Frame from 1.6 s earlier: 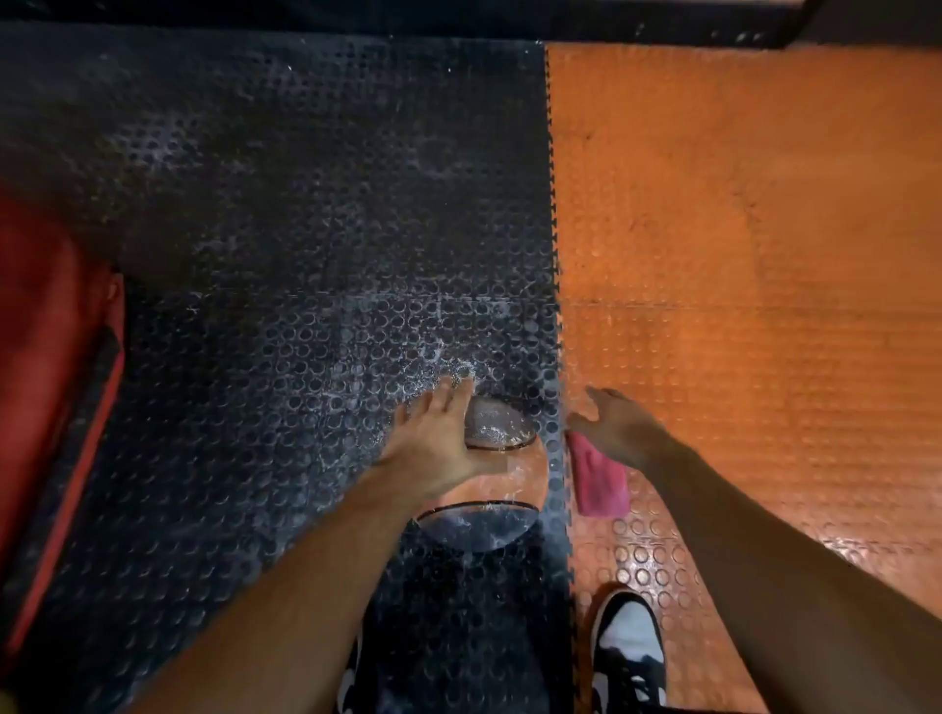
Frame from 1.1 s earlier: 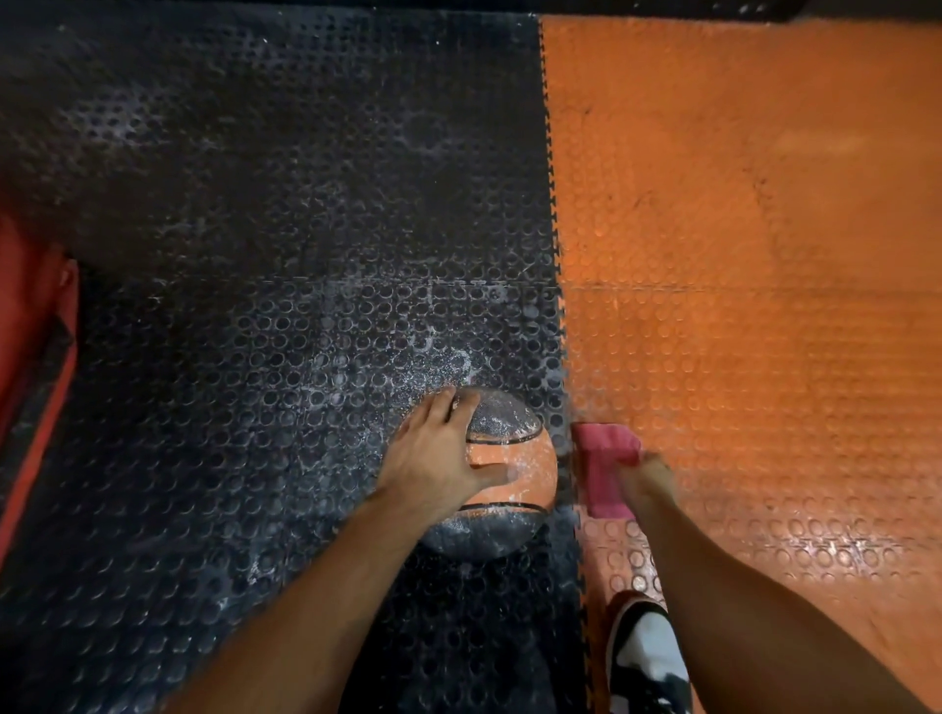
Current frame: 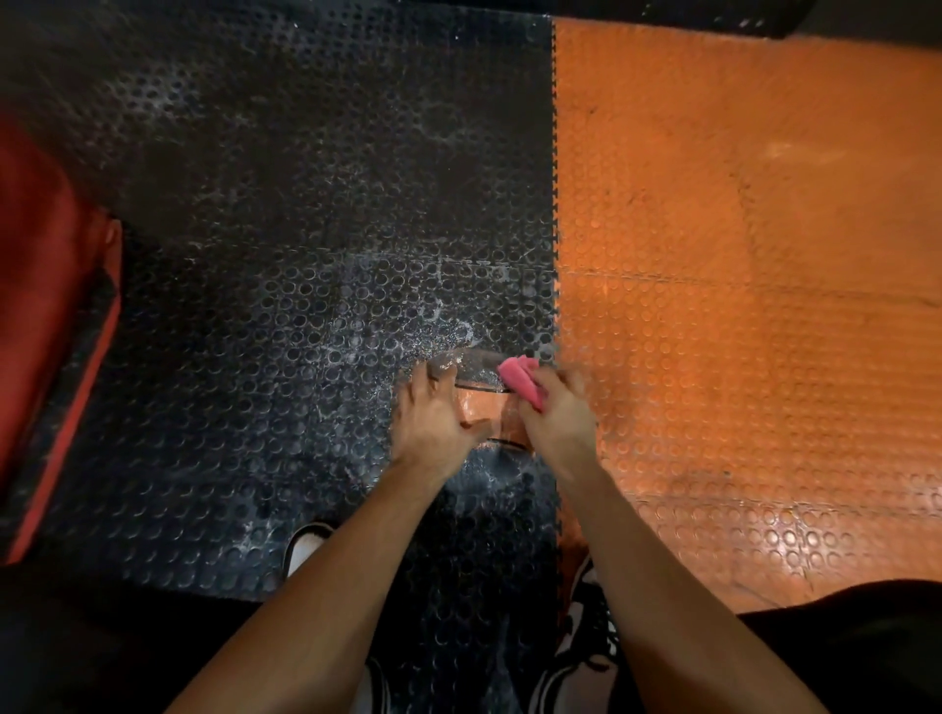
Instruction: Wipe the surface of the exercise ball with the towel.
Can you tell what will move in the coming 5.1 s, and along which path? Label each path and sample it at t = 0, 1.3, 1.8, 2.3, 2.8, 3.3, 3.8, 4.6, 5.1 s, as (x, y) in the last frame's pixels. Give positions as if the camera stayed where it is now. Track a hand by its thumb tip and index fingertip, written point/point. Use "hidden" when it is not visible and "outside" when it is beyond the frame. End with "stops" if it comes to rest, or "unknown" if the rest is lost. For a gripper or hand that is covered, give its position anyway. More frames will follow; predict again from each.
pink towel: (523, 380) (512, 385) (511, 395) (504, 396) (497, 382) (514, 376) (524, 394) (522, 381) (510, 404)
left hand: (502, 423)/(444, 361) (493, 429)/(446, 367) (489, 430)/(444, 367) stops
right hand: (518, 394)/(531, 363) (502, 377)/(508, 369) (500, 390)/(508, 380) (494, 397)/(499, 382) (483, 379)/(487, 371) (501, 364)/(511, 363) (511, 385)/(518, 377) (511, 371)/(519, 370) (497, 403)/(499, 388)

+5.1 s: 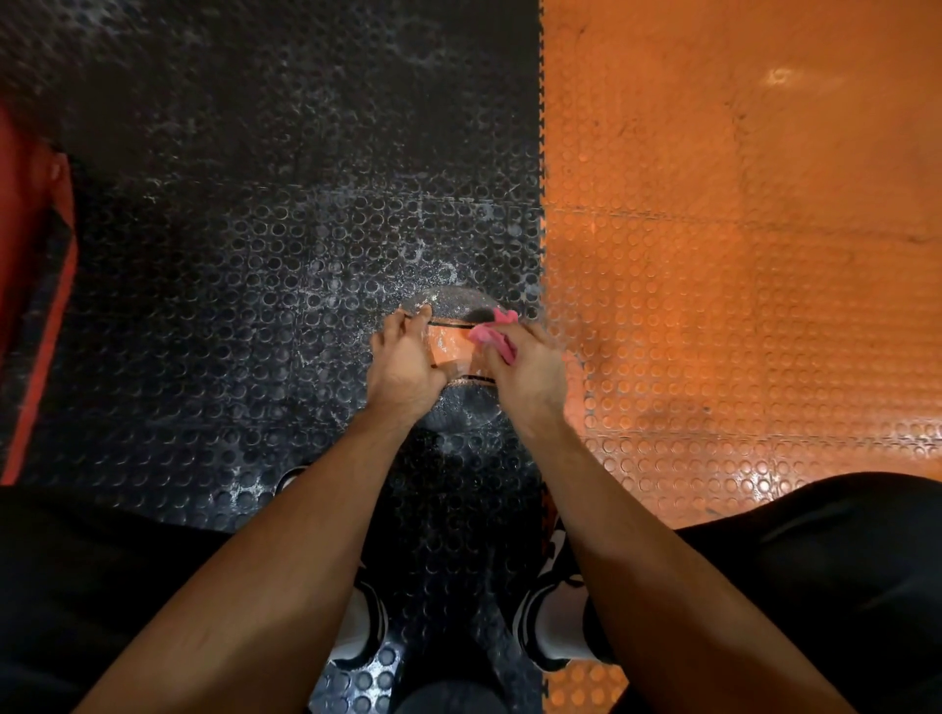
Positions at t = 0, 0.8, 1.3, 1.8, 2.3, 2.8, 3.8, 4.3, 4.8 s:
pink towel: (495, 336) (501, 332) (472, 313) (504, 308) (493, 327) (489, 296) (490, 324) (466, 313) (484, 299)
right hand: (482, 337)/(483, 324) (487, 329)/(495, 318) (463, 323)/(460, 307) (496, 302)/(505, 297) (482, 333)/(486, 318) (473, 293)/(484, 292) (476, 326)/(478, 314) (454, 323)/(455, 310) (473, 299)/(478, 294)

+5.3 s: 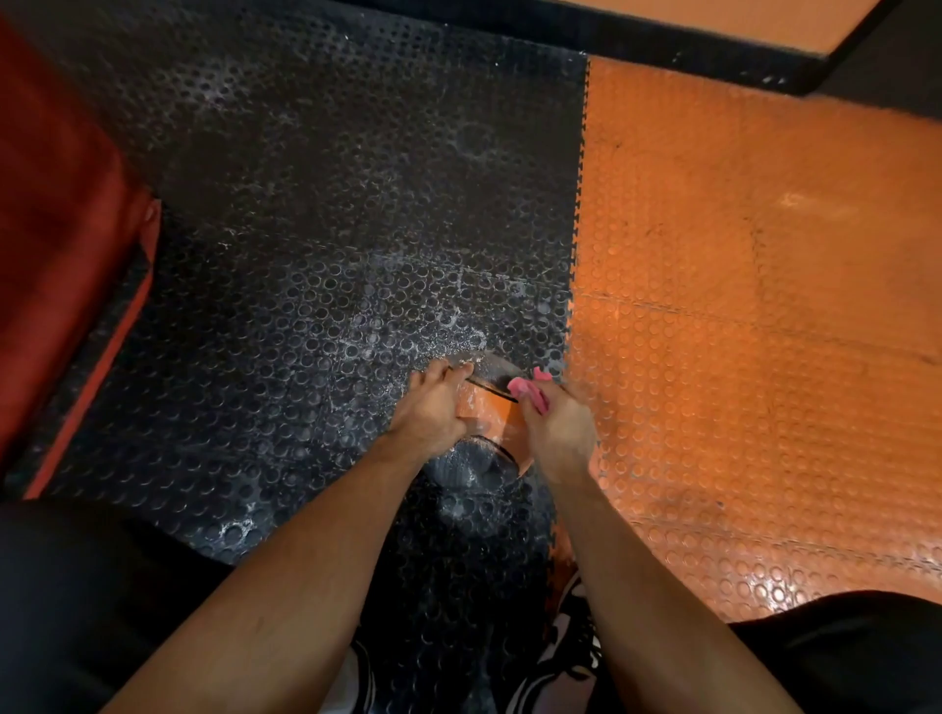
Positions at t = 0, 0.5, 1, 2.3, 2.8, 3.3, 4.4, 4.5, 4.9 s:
pink towel: (530, 389) (521, 398) (507, 398) (516, 404) (501, 380) (499, 372) (514, 389) (507, 378) (507, 414)
left hand: (490, 426)/(465, 363) (488, 426)/(472, 363) (484, 424)/(483, 362) (484, 430)/(478, 358) (466, 392)/(456, 380) (464, 403)/(457, 366) (467, 409)/(460, 355) (467, 411)/(465, 359) (462, 397)/(458, 352)
right hand: (520, 385)/(523, 381) (508, 398)/(510, 391) (495, 405)/(495, 392) (505, 407)/(503, 396) (490, 389)/(487, 379) (487, 374)/(491, 366) (503, 388)/(503, 382) (496, 378)/(498, 370) (495, 423)/(495, 406)

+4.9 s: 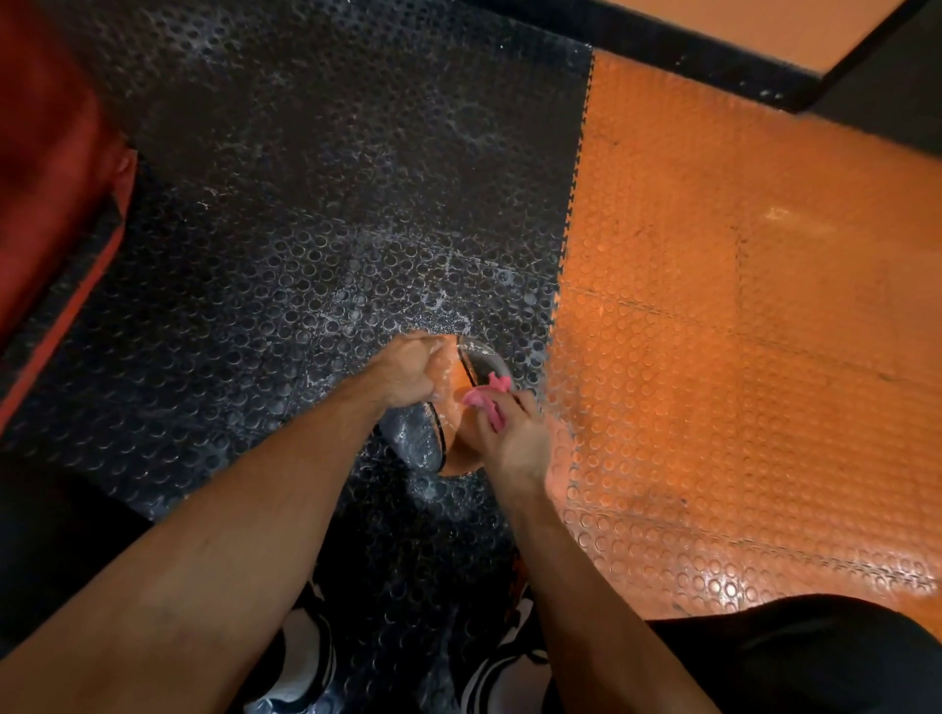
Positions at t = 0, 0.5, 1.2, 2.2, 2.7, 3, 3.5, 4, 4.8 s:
pink towel: (487, 399) (477, 414) (489, 416) (485, 403) (485, 435) (494, 406) (494, 405) (485, 359) (487, 359)
left hand: (443, 379)/(442, 334) (440, 391)/(438, 345) (427, 393)/(427, 342) (454, 404)/(443, 359) (452, 409)/(449, 359) (453, 406)/(454, 359) (444, 422)/(458, 370) (446, 425)/(459, 376) (439, 424)/(468, 385)
right hand: (474, 407)/(475, 390) (463, 422)/(464, 404) (475, 419)/(474, 405) (475, 403)/(478, 392) (481, 421)/(485, 411) (490, 386)/(490, 386) (487, 394)/(490, 382) (481, 356)/(480, 348) (479, 349)/(480, 345)

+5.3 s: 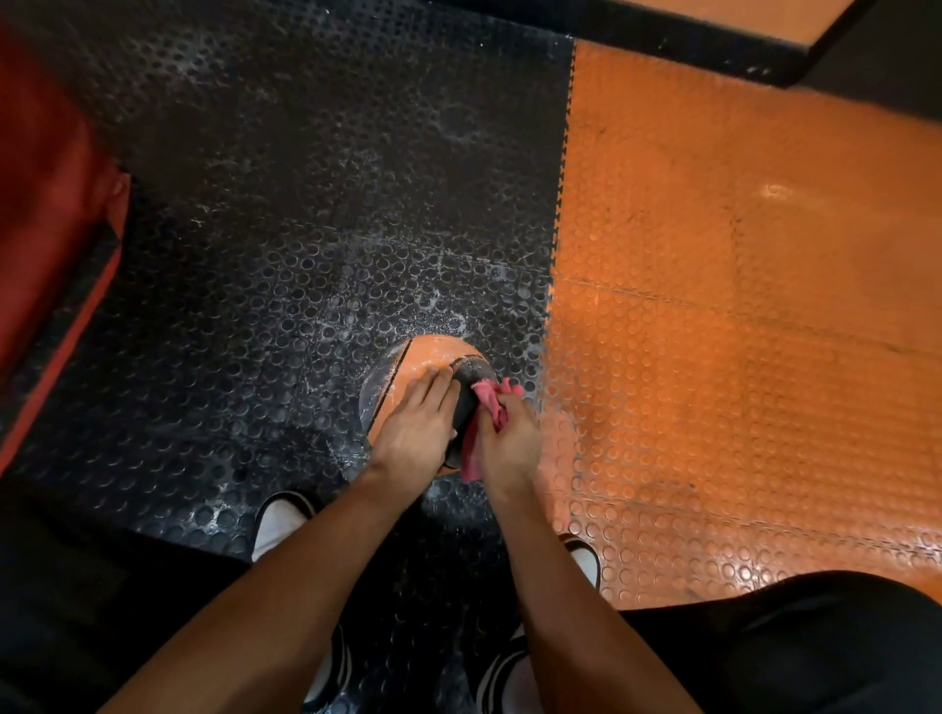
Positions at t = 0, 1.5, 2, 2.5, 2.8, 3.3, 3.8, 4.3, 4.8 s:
pink towel: (487, 412) (489, 410) (482, 376) (460, 354) (467, 365) (462, 354) (486, 372) (481, 363) (479, 360)
left hand: (457, 425)/(451, 369) (436, 456)/(449, 404) (418, 458)/(443, 393) (417, 458)/(438, 398) (429, 448)/(446, 390) (414, 458)/(434, 398) (420, 452)/(435, 400) (425, 452)/(435, 401) (433, 440)/(436, 392)
right hand: (485, 401)/(487, 393) (486, 396)/(491, 385) (471, 364)/(472, 359) (446, 354)/(451, 347) (452, 364)/(454, 355) (445, 351)/(446, 347) (475, 347)/(486, 347) (466, 333)/(473, 346) (464, 338)/(473, 346)

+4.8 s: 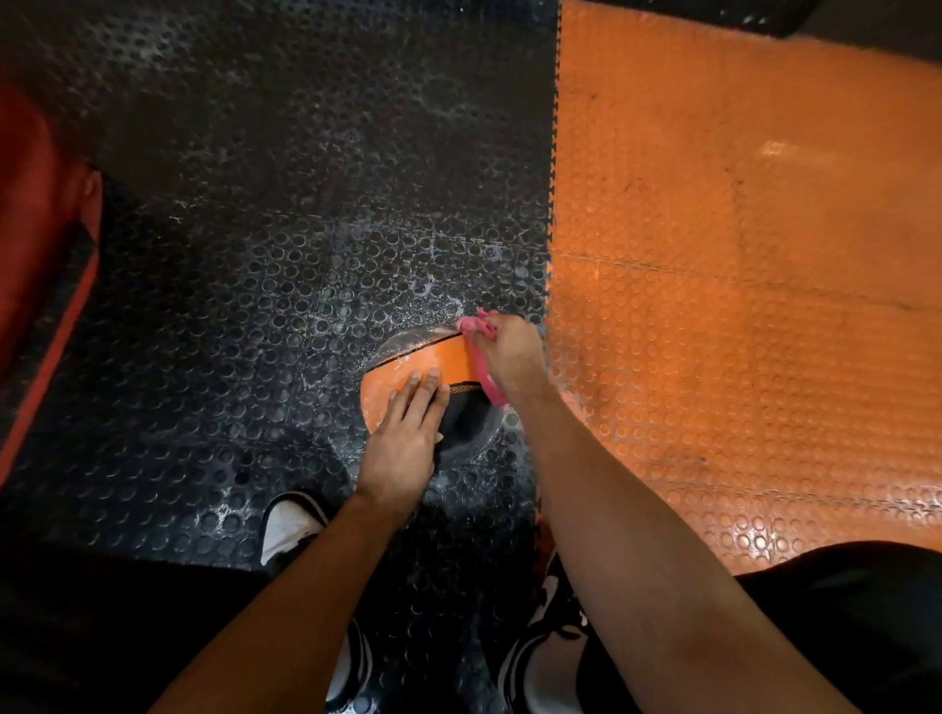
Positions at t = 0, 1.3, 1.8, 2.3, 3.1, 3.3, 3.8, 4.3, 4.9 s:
pink towel: (480, 346) (483, 362) (488, 413) (491, 377) (495, 403) (499, 396) (486, 398) (487, 365) (476, 356)
left hand: (437, 432)/(437, 382) (442, 433)/(442, 379) (433, 442)/(437, 379) (433, 439)/(433, 376) (436, 438)/(435, 377) (457, 432)/(443, 379) (474, 408)/(455, 341) (463, 407)/(450, 339) (447, 413)/(427, 350)
right hand: (463, 324)/(472, 331) (479, 337)/(480, 335) (496, 384)/(497, 380) (495, 349)/(499, 351) (503, 372)/(497, 389) (504, 364)/(508, 368) (489, 381)/(489, 378) (490, 340)/(492, 340) (476, 334)/(480, 335)

